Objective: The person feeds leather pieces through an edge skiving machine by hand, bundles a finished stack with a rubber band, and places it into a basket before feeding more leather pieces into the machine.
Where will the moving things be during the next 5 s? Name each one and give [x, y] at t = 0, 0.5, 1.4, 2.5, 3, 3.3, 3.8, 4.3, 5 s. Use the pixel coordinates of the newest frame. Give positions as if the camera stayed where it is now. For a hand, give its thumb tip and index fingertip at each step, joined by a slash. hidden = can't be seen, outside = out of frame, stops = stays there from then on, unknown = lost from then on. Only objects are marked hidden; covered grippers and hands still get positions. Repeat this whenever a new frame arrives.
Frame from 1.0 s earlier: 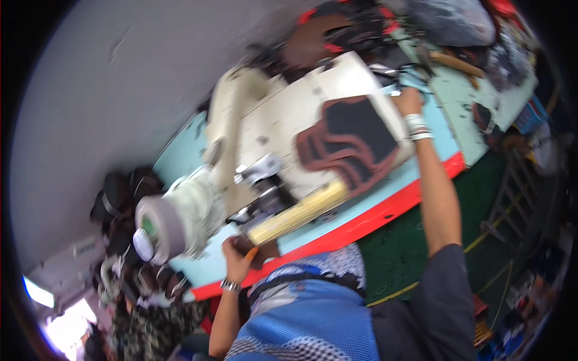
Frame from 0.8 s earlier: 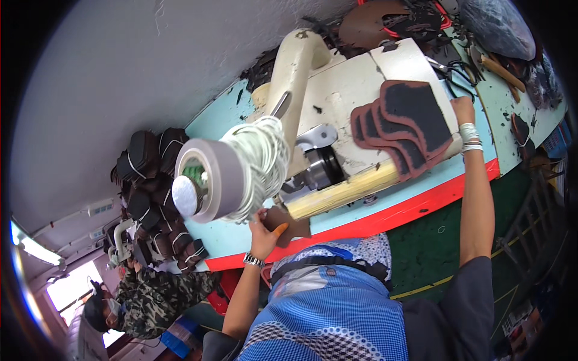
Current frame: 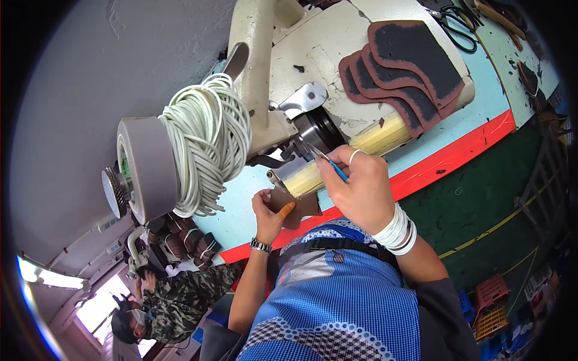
small blue-handled metal tool: [331, 163] [320, 163] [330, 167] [325, 165] [323, 167] [507, 75] hidden hidden hidden
brown leather piece: [294, 207] [296, 208] [297, 208] [295, 209] [295, 209] [290, 209] [316, 212] [331, 160] [329, 205]
left hand: [292, 207]/[271, 193] [295, 208]/[271, 193] [296, 207]/[271, 193] [296, 206]/[272, 193] [295, 207]/[273, 194] [287, 206]/[269, 198] [293, 198]/[297, 203] [306, 172]/[305, 185] [303, 167]/[312, 171]
right hand: [326, 164]/[332, 168] [314, 161]/[319, 159] [326, 165]/[335, 170] [322, 165]/[328, 166] [323, 166]/[324, 161] [491, 53]/[492, 58] [329, 202]/[332, 187] [345, 146]/[351, 132] [330, 169]/[329, 180]

